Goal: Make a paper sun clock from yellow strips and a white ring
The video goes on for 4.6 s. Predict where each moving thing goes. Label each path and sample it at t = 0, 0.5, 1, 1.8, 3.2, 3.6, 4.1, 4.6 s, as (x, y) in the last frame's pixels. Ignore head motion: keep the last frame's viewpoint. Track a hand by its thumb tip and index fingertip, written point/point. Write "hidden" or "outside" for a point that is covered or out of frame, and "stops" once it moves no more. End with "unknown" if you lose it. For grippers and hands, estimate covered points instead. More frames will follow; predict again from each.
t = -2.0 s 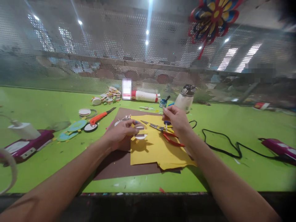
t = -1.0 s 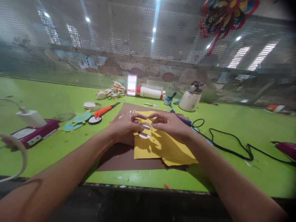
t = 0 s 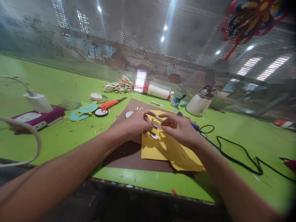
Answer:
yellow paper cutout with white disc and brown strips: (155, 129) (155, 131) (155, 131) (155, 130) (157, 128) (162, 116) (156, 118) (156, 120)
left hand: (153, 128)/(158, 119) (154, 129)/(156, 119) (154, 130)/(157, 119) (153, 129)/(157, 117) (154, 108)/(157, 110) (155, 111)/(157, 115) (158, 120)/(159, 118) (160, 122)/(158, 120)
right hand: (162, 128)/(157, 118) (163, 129)/(166, 132) (163, 131)/(163, 135) (161, 129)/(161, 129) (164, 124)/(161, 118) (169, 113)/(168, 111) (162, 117)/(162, 114) (163, 118)/(162, 120)

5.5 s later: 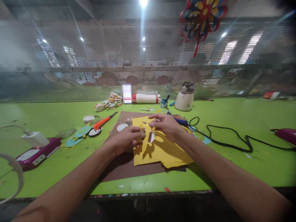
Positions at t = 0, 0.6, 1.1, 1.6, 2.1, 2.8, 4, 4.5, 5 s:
left hand: (148, 136)/(147, 137) (147, 130)/(150, 133) stops
right hand: (149, 124)/(149, 119) (150, 122)/(150, 118) (149, 124)/(150, 118) (150, 123)/(150, 118) (151, 118)/(151, 117) (150, 124)/(150, 120) stops

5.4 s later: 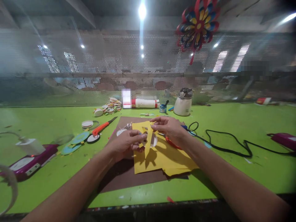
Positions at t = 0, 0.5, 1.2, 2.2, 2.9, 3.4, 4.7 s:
yellow paper cutout with white disc and brown strips: (149, 139) (147, 136) (144, 128) (145, 130) (110, 108) (113, 112) (140, 126)
white round cap with red band: (121, 132) (121, 132) (121, 132) (121, 132) (121, 132) (122, 130) (151, 121)
left hand: (147, 136)/(146, 140) (145, 133)/(145, 136) (137, 127)/(141, 128) (141, 128)/(147, 126) (109, 106)/(112, 106) (110, 109)/(112, 107) (142, 131)/(145, 117)
right hand: (151, 128)/(151, 122) (153, 122)/(154, 122) (150, 126)/(150, 123) (151, 123)/(149, 121) (128, 130)/(128, 128) (116, 135)/(112, 122) (156, 129)/(150, 112)

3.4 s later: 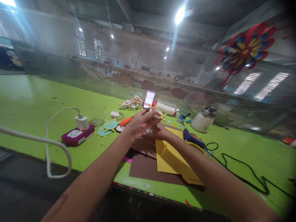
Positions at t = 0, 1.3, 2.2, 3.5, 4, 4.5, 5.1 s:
yellow paper cutout with white disc and brown strips: (156, 115) (175, 133) stops
white round cap with red band: (148, 129) (187, 132) (184, 136) (182, 136) (181, 136) (182, 136) (184, 136)
left hand: (156, 112)/(156, 111) (179, 138)/(179, 127) (181, 143)/(184, 130) stops
right hand: (143, 132)/(141, 120) (191, 141)/(188, 125) (186, 144)/(182, 128) (187, 144)/(183, 130) (187, 145)/(184, 129) (188, 144)/(184, 129) (190, 144)/(186, 128)

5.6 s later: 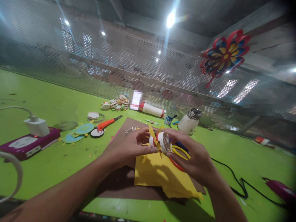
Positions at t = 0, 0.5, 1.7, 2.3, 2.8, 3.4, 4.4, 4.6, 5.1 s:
white round cap with red band: (164, 142) (164, 141) (165, 143) (165, 144) (165, 146) (164, 149) stops
left hand: (159, 151)/(163, 131) (159, 151)/(163, 131) (159, 153)/(163, 132) (159, 153)/(163, 131) (158, 153)/(165, 139) (158, 153)/(167, 136) (158, 156)/(169, 137) (158, 155)/(168, 136) (157, 153)/(167, 139)
right hand: (169, 152)/(165, 133) (169, 151)/(167, 132) (166, 154)/(166, 132) (167, 154)/(167, 132) (170, 154)/(166, 136) (169, 157)/(166, 138) stops

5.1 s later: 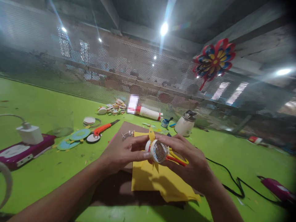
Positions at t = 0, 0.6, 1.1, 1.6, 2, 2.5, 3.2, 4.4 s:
yellow paper cutout with white disc and brown strips: (150, 143) (150, 140) (147, 136) (146, 135) (147, 136) (148, 136) (145, 136) (157, 144)
white round cap with red band: (159, 151) (157, 150) (151, 147) (151, 147) (153, 146) (155, 146) (156, 144) (157, 153)
left hand: (153, 156)/(163, 141) (155, 154)/(163, 140) (150, 148)/(158, 136) (152, 145)/(156, 135) (152, 146)/(155, 137) (153, 145)/(157, 138) (152, 146)/(151, 134) (153, 151)/(164, 144)
right hand: (164, 160)/(160, 141) (162, 159)/(161, 141) (156, 156)/(152, 141) (159, 157)/(163, 135) (161, 152)/(157, 142) (161, 152)/(160, 146) (161, 154)/(160, 142) (169, 153)/(166, 150)

